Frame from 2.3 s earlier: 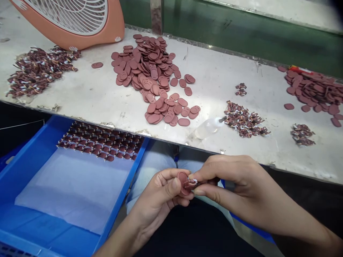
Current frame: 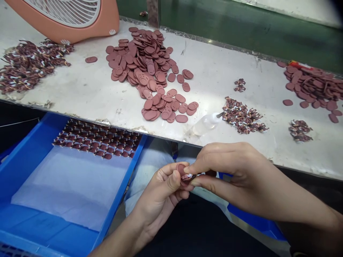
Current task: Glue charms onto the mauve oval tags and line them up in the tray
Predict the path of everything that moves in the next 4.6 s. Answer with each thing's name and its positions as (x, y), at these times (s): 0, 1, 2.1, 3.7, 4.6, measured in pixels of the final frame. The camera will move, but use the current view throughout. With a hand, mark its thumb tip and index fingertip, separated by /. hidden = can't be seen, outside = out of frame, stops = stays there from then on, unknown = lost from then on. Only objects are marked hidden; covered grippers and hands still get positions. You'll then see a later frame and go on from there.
mauve oval tag: (183, 174) (177, 172) (163, 158) (109, 162) (106, 158)
small maroon and white charm: (189, 177) (181, 169) (166, 163) (108, 160) (106, 157)
left hand: (183, 173)/(184, 171) (173, 166)/(178, 168) (149, 159)/(165, 159) (112, 161)/(110, 161) (111, 153)/(108, 153)
right hand: (194, 189)/(188, 181) (186, 186)/(178, 166) (171, 166)/(164, 162) (170, 170)/(162, 170) (202, 161)/(197, 155)

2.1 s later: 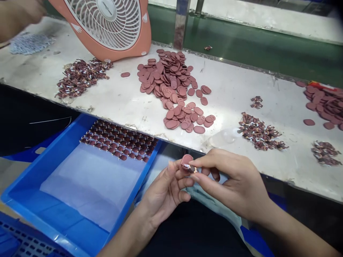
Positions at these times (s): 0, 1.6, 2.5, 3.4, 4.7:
translucent glue bottle: (225, 137) (225, 137) (225, 137) (225, 137) (243, 142)
mauve oval tag: (186, 163) (124, 163) (124, 158) (124, 163) hidden
small maroon and white charm: (189, 168) (124, 161) (123, 157) (124, 161) hidden
left hand: (175, 163)/(186, 165) (128, 162)/(126, 161) (128, 155)/(125, 153) (129, 159)/(126, 161) (172, 147)/(178, 144)
right hand: (195, 172)/(189, 167) (188, 176)/(183, 175) (218, 172)/(217, 165) (212, 171)/(211, 168) (225, 145)/(231, 137)

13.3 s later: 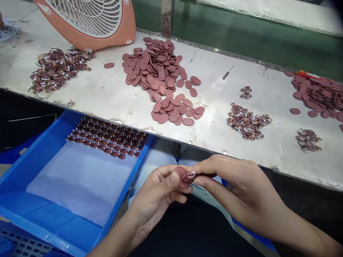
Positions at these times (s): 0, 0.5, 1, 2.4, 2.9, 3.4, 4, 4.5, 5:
mauve oval tag: (182, 177) (181, 176) (179, 175) (180, 185) (180, 185) (170, 183) (162, 170) (147, 152) (116, 166)
small maroon and white charm: (189, 176) (186, 175) (184, 174) hidden (184, 189) (172, 180) (166, 171) (141, 161) (114, 165)
left hand: (179, 172)/(187, 179) (179, 169)/(186, 176) (178, 168)/(184, 176) (182, 184)/(187, 181) (181, 182)/(187, 184) (162, 178)/(174, 175) (151, 163)/(169, 169) (146, 162)/(144, 166) (120, 163)/(120, 164)

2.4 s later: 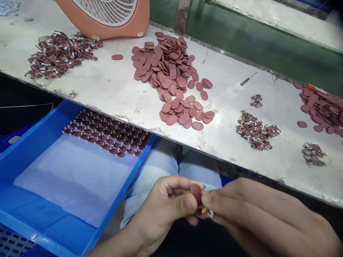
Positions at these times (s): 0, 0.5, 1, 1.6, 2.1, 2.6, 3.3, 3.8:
mauve oval tag: (196, 197) (194, 197) (183, 194) (175, 177) (156, 156) (114, 165) (119, 162) hidden
small maroon and white charm: hidden (200, 202) (186, 190) (179, 179) (148, 165) (113, 163) (119, 160) hidden
left hand: (200, 197)/(202, 192) (196, 193)/(200, 195) (176, 188)/(187, 184) (163, 170)/(179, 176) (155, 166)/(151, 170) (120, 162)/(119, 162) (124, 160)/(123, 159) (162, 139)/(160, 124)

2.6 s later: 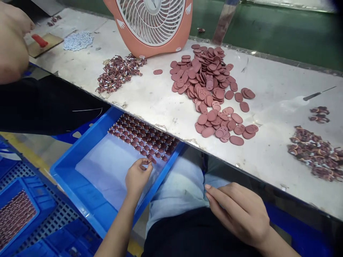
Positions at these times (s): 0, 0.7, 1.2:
left hand: (151, 163)/(149, 163) (153, 161)/(151, 160) (199, 150)/(199, 135)
right hand: (212, 193)/(208, 190) (217, 190)/(212, 187) (271, 126)/(322, 100)

